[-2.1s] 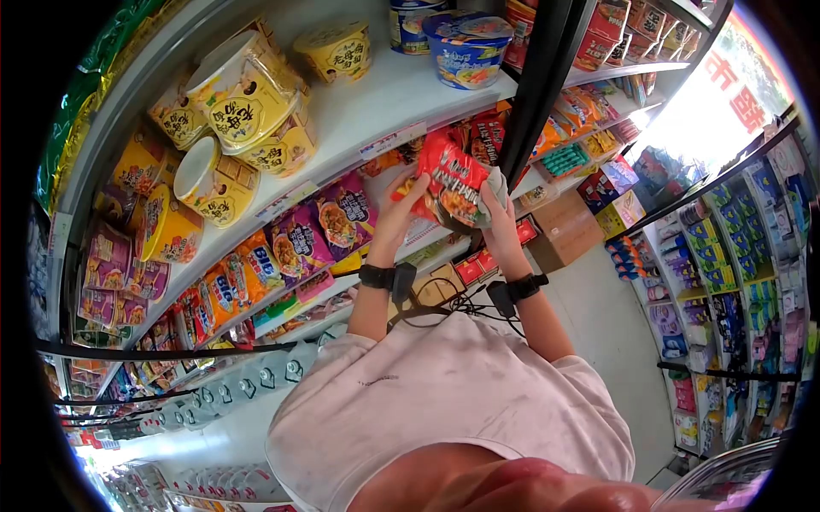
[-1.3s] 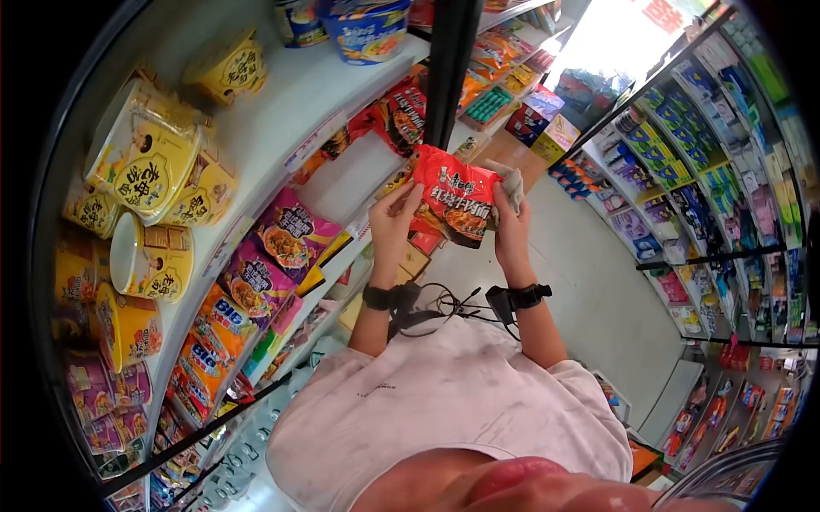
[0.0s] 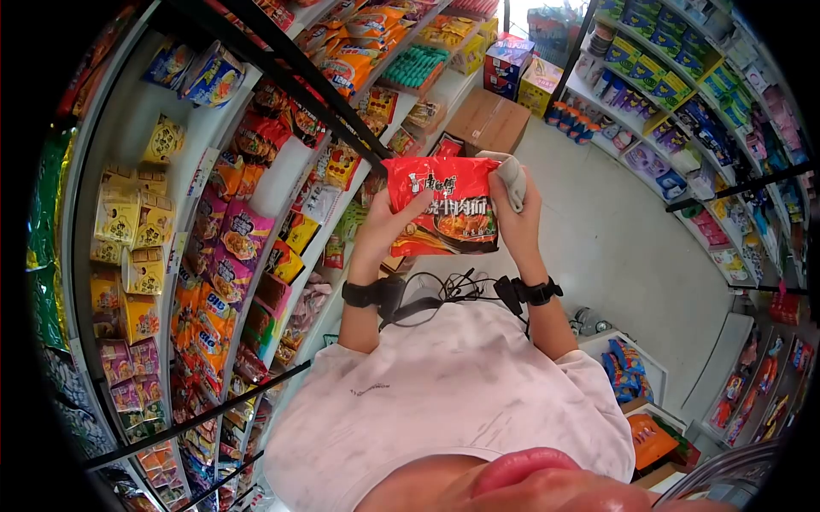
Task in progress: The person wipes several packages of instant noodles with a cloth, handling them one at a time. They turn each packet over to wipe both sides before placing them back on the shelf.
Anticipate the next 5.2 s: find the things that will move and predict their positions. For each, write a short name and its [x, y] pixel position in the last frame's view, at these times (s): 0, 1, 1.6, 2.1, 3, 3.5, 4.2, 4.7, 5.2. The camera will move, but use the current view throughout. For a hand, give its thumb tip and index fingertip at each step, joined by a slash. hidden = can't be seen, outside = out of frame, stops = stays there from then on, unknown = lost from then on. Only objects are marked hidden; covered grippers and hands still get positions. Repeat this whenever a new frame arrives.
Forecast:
red instant noodle packet: [442, 205] [293, 203] [327, 172] [283, 204] [313, 206] [386, 235] [516, 341] [508, 380] [453, 370]
grey cleaning cloth: [509, 178] [364, 206] [363, 199] [287, 199] [376, 232] [442, 301] [505, 387] [575, 384] [552, 401]
left hand: [423, 190]/[423, 178] [263, 200]/[275, 190] [292, 195]/[321, 184] [254, 197]/[287, 180] [280, 206]/[302, 191] [339, 227]/[365, 205] [477, 343]/[486, 317] [498, 387]/[504, 358] [437, 364]/[449, 339]
right hand: [492, 177]/[493, 162] [346, 203]/[353, 185] [339, 197]/[351, 179] [292, 227]/[293, 187] [397, 234]/[384, 214] [475, 329]/[454, 279] [487, 371]/[492, 363] [568, 394]/[564, 369] [541, 405]/[543, 378]

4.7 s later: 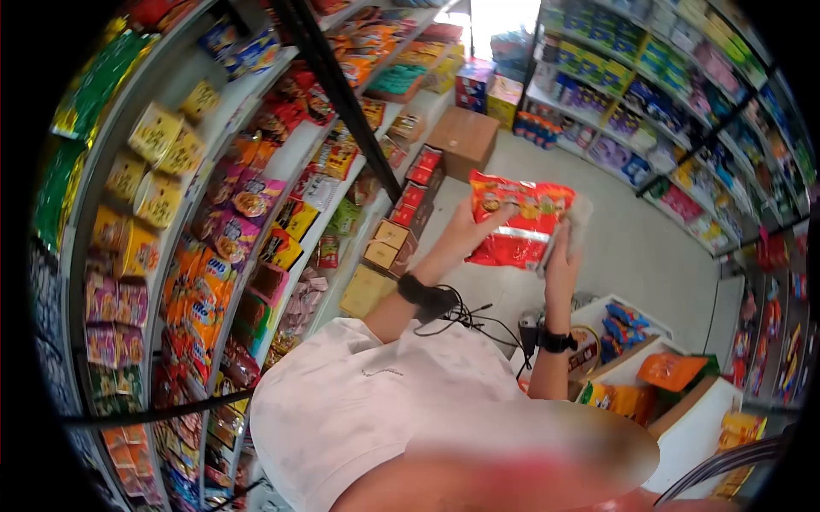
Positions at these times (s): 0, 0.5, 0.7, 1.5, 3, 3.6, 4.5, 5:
red instant noodle packet: [518, 223] [467, 202] [442, 216] [412, 262] [527, 495] [488, 496] [479, 473] [448, 443]
grey cleaning cloth: [578, 221] [562, 212] [457, 191] [438, 221] outside outside outside [468, 478]
left hand: [510, 208]/[508, 195] [454, 187]/[460, 179] [448, 207]/[454, 186] [420, 260]/[430, 252] [511, 474]/[520, 453] [484, 505]/[501, 495] [464, 476]/[491, 466] [436, 454]/[461, 451]
right hand: [575, 224]/[564, 217] [552, 209]/[546, 203] [462, 193]/[478, 185] [426, 224]/[436, 220] outside/[507, 509] [496, 508]/[516, 499] [482, 503]/[498, 510] [452, 473]/[477, 478]

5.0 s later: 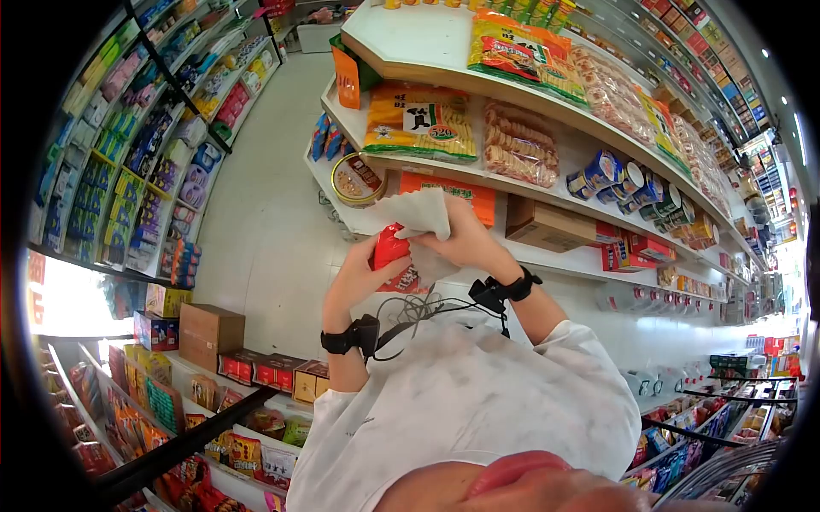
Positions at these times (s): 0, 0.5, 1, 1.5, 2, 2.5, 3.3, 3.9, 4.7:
red instant noodle packet: [395, 256] [415, 230] [463, 169] [476, 116] [370, 145] [340, 196] [382, 78] [414, 60] [403, 35]
grey cleaning cloth: [413, 218] [458, 203] [497, 157] [511, 149] [421, 151] [369, 167] [444, 67] [450, 37] [429, 32]
left hand: [409, 263]/[403, 240] [423, 245]/[417, 226] [475, 159]/[468, 153] [487, 117]/[465, 113] [366, 145]/[375, 136] [315, 183]/[325, 176] [372, 65]/[363, 66] [415, 37]/[408, 43] [398, 23]/[379, 18]
right hand: [413, 237]/[407, 208] [450, 218]/[442, 198] [522, 142]/[512, 136] [511, 139]/[504, 130] [419, 180]/[400, 146] [360, 173]/[352, 166] [436, 59]/[432, 53] [438, 35]/[444, 43] [419, 35]/[423, 30]

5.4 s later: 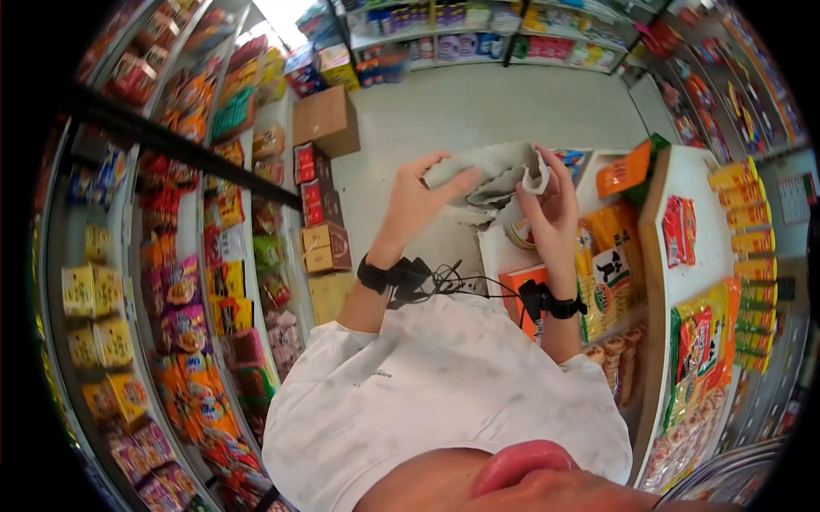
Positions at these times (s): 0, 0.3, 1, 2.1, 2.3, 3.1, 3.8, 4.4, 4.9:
grey cleaning cloth: [491, 175] [333, 198] [277, 183] [281, 119] [255, 101] [194, 181] [174, 208] [176, 209] [182, 179]
left hand: [472, 178]/[460, 166] [312, 190]/[310, 181] [278, 177]/[278, 166] [253, 121]/[253, 119] [224, 145]/[246, 142] [175, 212]/[177, 206] [161, 234]/[166, 233] [158, 228]/[159, 228] [160, 231]/[165, 223]
right hand: [524, 190]/[538, 148] [381, 194]/[360, 173] [269, 160]/[275, 145] [285, 102]/[285, 106] [253, 90]/[255, 93] [191, 182]/[195, 184] [168, 205]/[172, 209] [160, 195]/[170, 203] [169, 189]/[173, 193]

